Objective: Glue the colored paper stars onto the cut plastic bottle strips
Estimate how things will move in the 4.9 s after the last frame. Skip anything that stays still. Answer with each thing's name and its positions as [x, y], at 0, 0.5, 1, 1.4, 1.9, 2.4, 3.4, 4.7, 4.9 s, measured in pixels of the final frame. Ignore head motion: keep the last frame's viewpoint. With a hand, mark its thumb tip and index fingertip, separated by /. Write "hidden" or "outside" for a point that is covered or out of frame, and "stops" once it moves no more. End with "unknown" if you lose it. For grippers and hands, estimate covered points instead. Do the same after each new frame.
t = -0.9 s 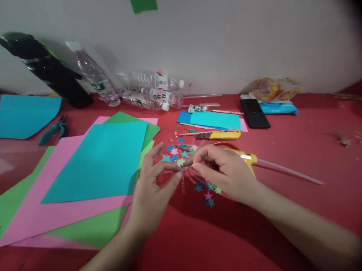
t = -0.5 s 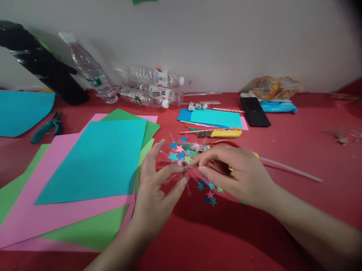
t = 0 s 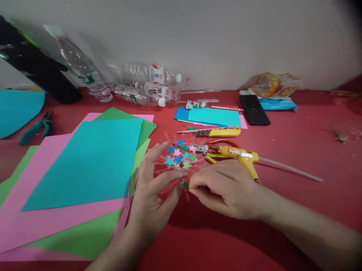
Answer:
dark green paper star: [186, 184] [186, 183] [185, 181] [186, 181] [184, 180] [181, 179] [183, 178] [187, 169] hidden
left hand: [177, 179]/[186, 177] [176, 182]/[187, 178] [180, 182]/[188, 179] [183, 185]/[189, 180] [177, 181]/[184, 184] [174, 178]/[182, 183] [177, 180]/[184, 179] [151, 164]/[151, 149] [164, 168]/[161, 146]
right hand: [193, 186]/[194, 192] [192, 183]/[194, 189] [192, 179]/[195, 184] [193, 178]/[196, 183] [189, 181]/[193, 185] [189, 180]/[191, 184] [189, 179]/[188, 182] [200, 172]/[194, 175] [193, 172]/[189, 172]

